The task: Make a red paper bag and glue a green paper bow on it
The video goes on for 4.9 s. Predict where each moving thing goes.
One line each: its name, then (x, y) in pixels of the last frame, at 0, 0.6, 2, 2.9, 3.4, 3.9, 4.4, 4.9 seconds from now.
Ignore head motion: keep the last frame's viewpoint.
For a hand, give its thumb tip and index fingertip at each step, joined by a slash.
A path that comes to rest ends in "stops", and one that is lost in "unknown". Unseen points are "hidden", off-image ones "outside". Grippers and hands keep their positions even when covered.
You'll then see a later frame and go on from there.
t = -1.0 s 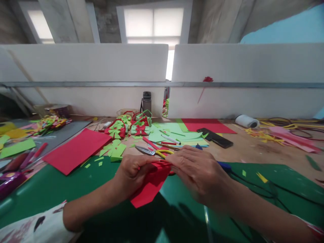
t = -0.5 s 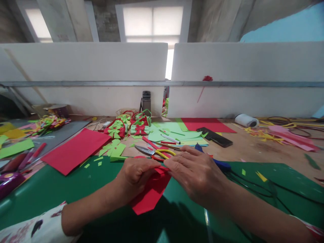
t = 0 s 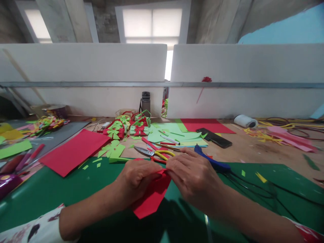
right hand: (172, 168)/(166, 173) (171, 173)/(167, 180) (171, 173)/(167, 181) (170, 174)/(162, 179) (169, 173)/(162, 179) (166, 174)/(161, 176) (168, 177)/(163, 177) (168, 177)/(160, 178)

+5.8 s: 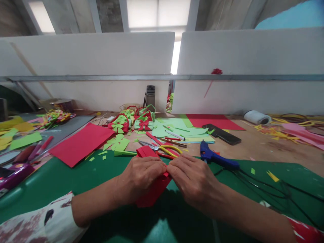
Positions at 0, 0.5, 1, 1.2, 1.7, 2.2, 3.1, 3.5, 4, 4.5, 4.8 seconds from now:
folded red paper bag: (155, 184) (155, 184) (149, 173) (149, 174) (150, 173) (160, 174) (163, 166) (164, 169) (166, 168) (163, 170) (161, 163)
right hand: (173, 172)/(166, 175) (172, 174)/(165, 177) (168, 181)/(164, 184) (171, 178)/(163, 179) (172, 177)/(167, 180) (176, 165)/(172, 171) (178, 156)/(175, 160) (182, 159)/(173, 159) (181, 153)/(175, 154) (187, 147)/(187, 156) (222, 162)/(216, 155)

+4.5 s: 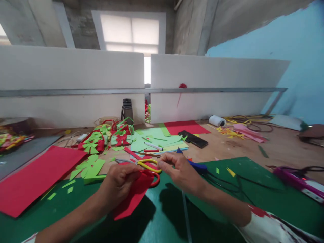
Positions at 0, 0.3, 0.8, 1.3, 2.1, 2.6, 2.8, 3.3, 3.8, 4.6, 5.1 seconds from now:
folded red paper bag: (135, 192) (134, 184) (128, 176) (118, 180) (122, 191) (122, 186) (123, 184) (124, 185) (124, 185) (124, 185) (121, 182)
blue hot glue gun: (191, 163) (185, 161) (185, 142) (167, 178) (162, 188) (163, 186) (162, 184) (162, 185) (162, 184) (168, 174) (177, 152)
left hand: (140, 172)/(148, 175) (136, 166)/(143, 168) (132, 159)/(137, 163) (119, 163)/(128, 162) (126, 168)/(135, 173) (131, 169)/(137, 172) (134, 174)/(136, 173) (134, 174)/(137, 174) (133, 172)/(137, 174) (130, 172)/(135, 173) (127, 168)/(132, 168)
right hand: (159, 161)/(160, 170) (194, 166)/(189, 161) (180, 152)/(179, 143) (155, 196)/(155, 180) (150, 209)/(157, 195) (152, 205)/(158, 195) (153, 204)/(159, 196) (152, 203)/(160, 196) (155, 201)/(162, 196) (162, 186)/(163, 180) (182, 157)/(178, 145)

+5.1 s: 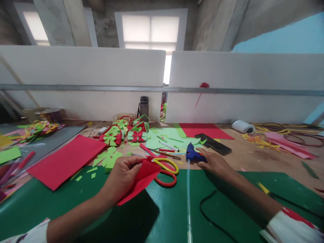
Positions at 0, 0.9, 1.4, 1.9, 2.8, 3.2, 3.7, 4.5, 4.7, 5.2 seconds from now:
folded red paper bag: (142, 178) (149, 201) (149, 203) (149, 204) (151, 203) (150, 204) (150, 203) (151, 204) (148, 199) (152, 202)
left hand: (148, 165)/(152, 166) (153, 177)/(162, 180) (155, 179)/(163, 182) (156, 180)/(162, 185) (154, 185)/(159, 187) (155, 184)/(160, 186) (156, 183)/(159, 183) (159, 187)/(163, 189) (155, 180)/(160, 182) (155, 179)/(158, 181)
right hand: (200, 162)/(195, 149) (164, 175)/(163, 184) (162, 180)/(160, 183) (167, 176)/(164, 187) (168, 181)/(167, 190) (168, 186)/(163, 189) (168, 181)/(163, 188) (170, 189)/(163, 190) (165, 185)/(160, 183) (169, 181)/(164, 187)

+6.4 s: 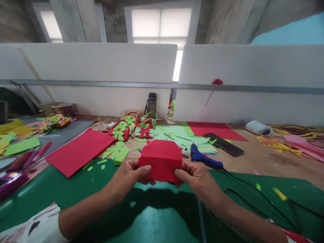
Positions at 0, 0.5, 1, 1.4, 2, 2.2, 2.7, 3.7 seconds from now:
folded red paper bag: (161, 161) (162, 158) (152, 163) (168, 161) (160, 166) (164, 166) (164, 201) (150, 172)
blue hot glue gun: (204, 159) (204, 159) (204, 159) (204, 159) (204, 159) (204, 159) (204, 159) (198, 153)
left hand: (154, 165)/(156, 169) (150, 156)/(152, 157) (168, 173)/(162, 185) (169, 195)/(176, 180) (154, 161)/(158, 160) (160, 171)/(161, 170) (167, 182)/(172, 171) (148, 159)/(151, 158)
right hand: (172, 169)/(172, 176) (176, 171)/(179, 182) (172, 176)/(169, 166) (178, 174)/(176, 175) (170, 175)/(169, 182) (178, 162)/(180, 166) (177, 181)/(173, 179) (202, 158)/(200, 152)

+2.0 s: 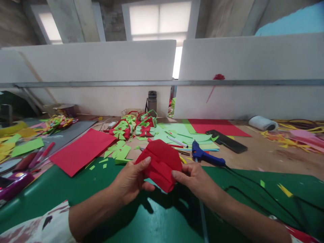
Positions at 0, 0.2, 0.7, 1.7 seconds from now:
folded red paper bag: (160, 164) (164, 164) (164, 198) (149, 171)
blue hot glue gun: (205, 156) (205, 156) (205, 156) (199, 150)
left hand: (154, 159)/(158, 158) (160, 169)/(162, 168) (167, 180)/(172, 169) (148, 157)/(150, 157)
right hand: (170, 172)/(169, 180) (178, 160)/(180, 163) (177, 179)/(174, 177) (204, 155)/(202, 149)

